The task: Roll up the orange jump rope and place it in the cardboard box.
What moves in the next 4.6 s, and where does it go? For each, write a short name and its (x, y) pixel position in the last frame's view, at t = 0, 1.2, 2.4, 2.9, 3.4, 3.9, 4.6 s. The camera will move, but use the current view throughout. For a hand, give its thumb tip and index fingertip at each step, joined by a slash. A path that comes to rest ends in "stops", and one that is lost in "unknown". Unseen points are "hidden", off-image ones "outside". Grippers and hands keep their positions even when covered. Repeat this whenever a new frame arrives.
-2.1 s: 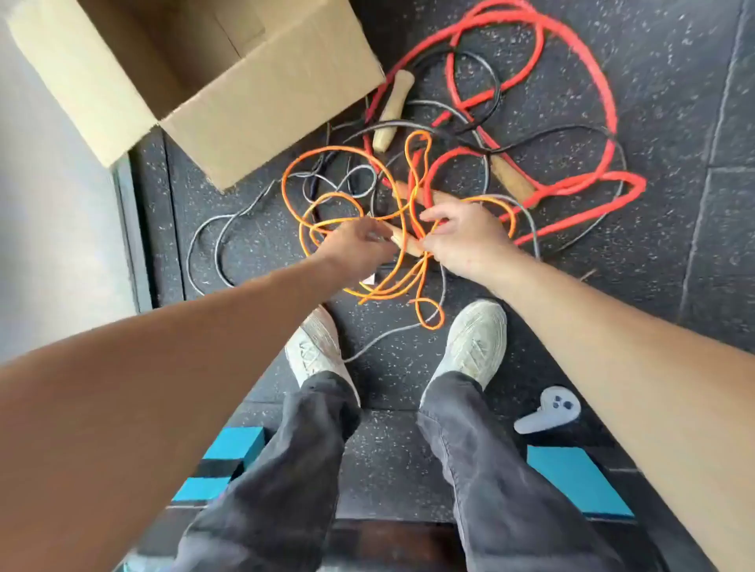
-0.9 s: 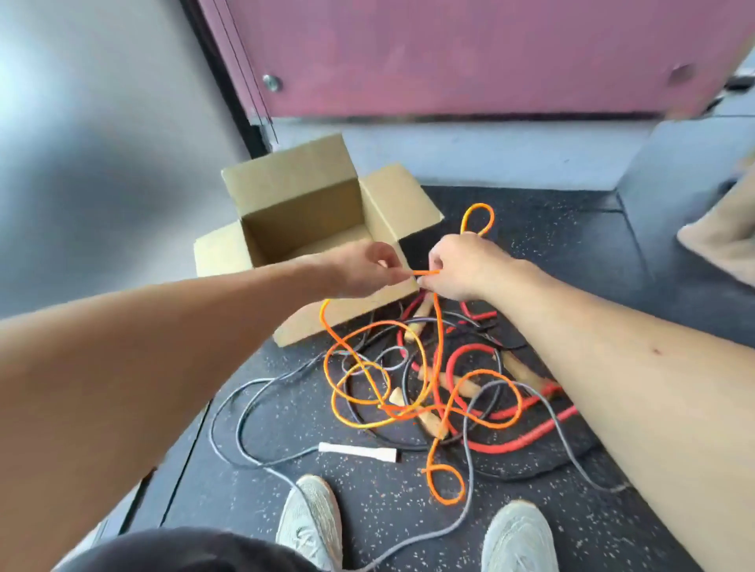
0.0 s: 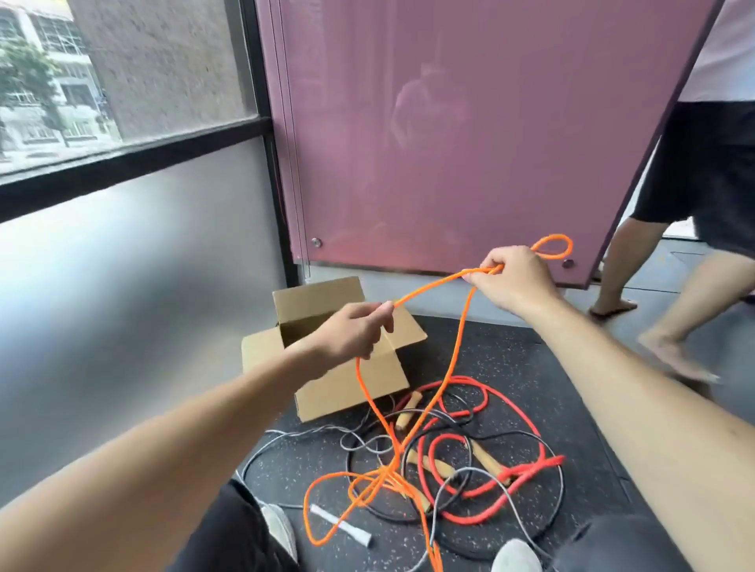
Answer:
orange jump rope: (401, 425) (373, 399) (363, 410) (371, 410) (380, 401) (401, 470) (384, 451)
left hand: (390, 306)/(388, 336) (394, 313)/(382, 336) (396, 315)/(383, 336) (397, 317)/(379, 341) (389, 311)/(379, 331) (374, 292)/(365, 300) (354, 260)/(379, 274)
right hand: (463, 284)/(478, 292) (431, 295)/(431, 301) (414, 333)/(409, 321) (502, 290)/(510, 297) (426, 304)/(431, 311) (437, 315)/(435, 323) (391, 326)/(394, 338)

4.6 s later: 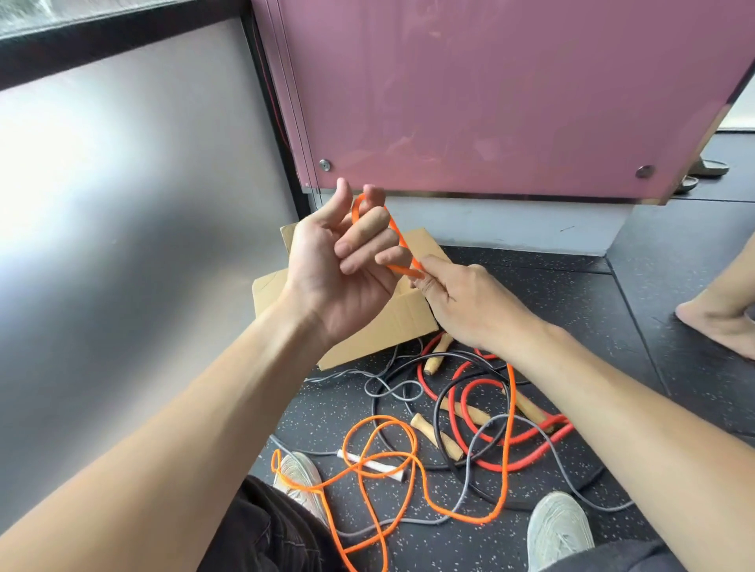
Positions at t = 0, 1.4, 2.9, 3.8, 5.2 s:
orange jump rope: (407, 442) (389, 445) (409, 433) (413, 408) (372, 350)
left hand: (352, 176)/(390, 195) (323, 205)/(340, 232) (398, 190)/(411, 226) (397, 199)/(406, 233) (349, 185)/(365, 228)
right hand: (414, 271)/(418, 287) (368, 297)/(390, 313) (420, 267)/(425, 307) (442, 250)/(443, 306) (350, 327)/(373, 339)

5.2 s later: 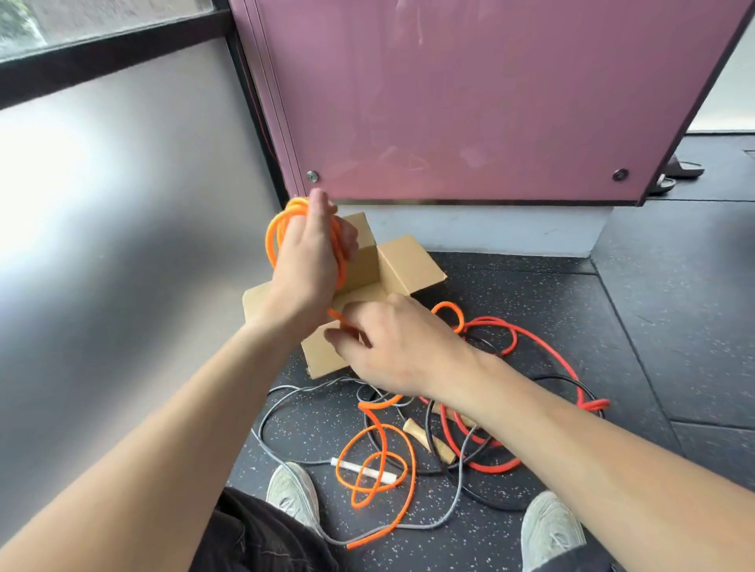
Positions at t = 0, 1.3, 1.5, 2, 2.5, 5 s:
orange jump rope: (354, 354) (384, 306) (396, 315) (318, 278) (417, 313) hidden
left hand: (327, 197)/(345, 237) (398, 296)/(377, 311) (424, 314)/(395, 332) (287, 186)/(300, 216) (423, 242)/(428, 321) unknown
right hand: (331, 332)/(355, 343) (509, 217)/(497, 202) (502, 210)/(497, 195) (348, 321)/(364, 352) (419, 244)/(453, 276) unknown

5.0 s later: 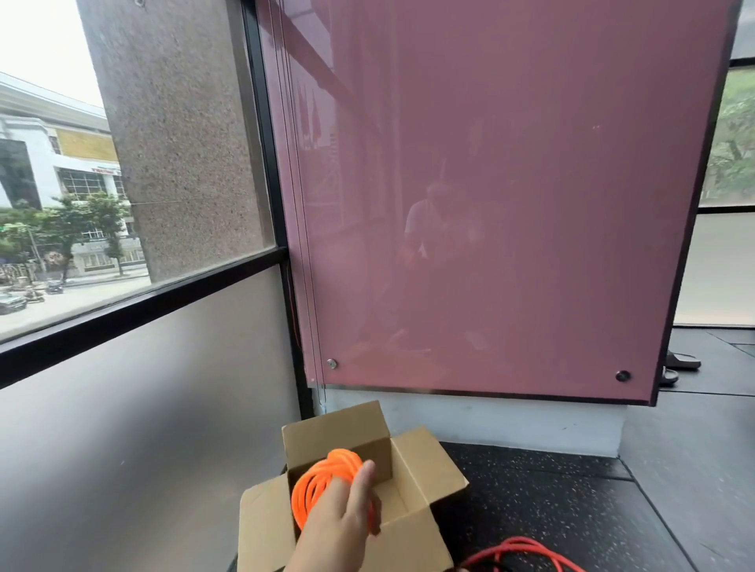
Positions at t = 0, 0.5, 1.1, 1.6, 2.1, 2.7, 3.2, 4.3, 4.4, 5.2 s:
orange jump rope: hidden hidden outside (367, 520) outside outside outside outside outside outside

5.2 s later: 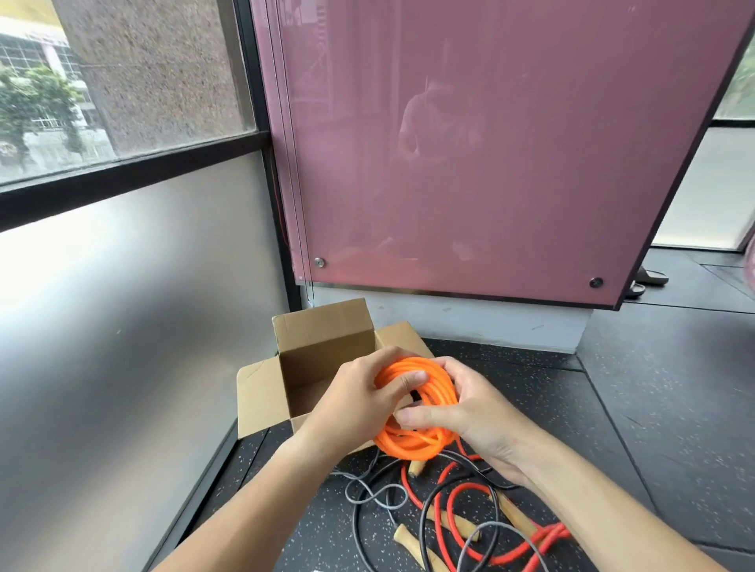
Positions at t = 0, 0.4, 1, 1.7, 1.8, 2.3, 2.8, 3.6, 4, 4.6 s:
orange jump rope: (415, 408) (406, 407) (387, 387) (415, 404) (414, 400) (381, 406) (346, 378) (316, 400) (319, 400) (303, 387)
left hand: (420, 368)/(419, 369) (408, 366)/(396, 373) (388, 346)/(387, 351) (404, 353)/(402, 369) (404, 352)/(393, 362) (391, 385)/(385, 361) (349, 368)/(346, 354) (307, 387)/(313, 383) (318, 416)/(312, 418) (321, 411)/(310, 390)
right hand: (396, 423)/(408, 375) (412, 405)/(414, 384) (461, 353)/(477, 387) (416, 353)/(392, 374) (410, 357)/(391, 372) (389, 367)/(379, 359) (351, 358)/(345, 348) (322, 402)/(324, 401) (324, 399)/(319, 400) (319, 394)/(317, 387)

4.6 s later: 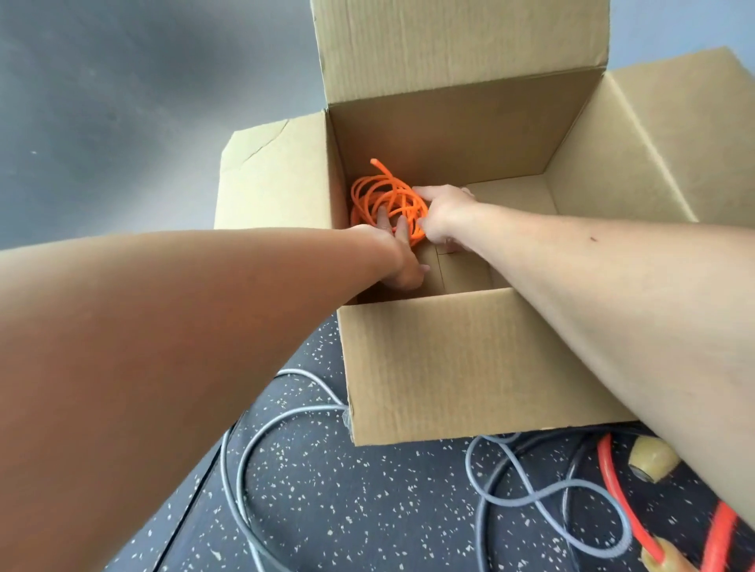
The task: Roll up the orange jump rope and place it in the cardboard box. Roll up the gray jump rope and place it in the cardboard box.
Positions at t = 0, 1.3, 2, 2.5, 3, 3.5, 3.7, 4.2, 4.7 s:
orange jump rope: (387, 206) (379, 188) stops
gray jump rope with white handle: (389, 466) (389, 466) (389, 466) (393, 530) (404, 467) (684, 470) outside (744, 480) outside
left hand: (422, 263)/(400, 212) outside outside outside outside unknown
right hand: (420, 225)/(414, 207) outside outside outside outside unknown

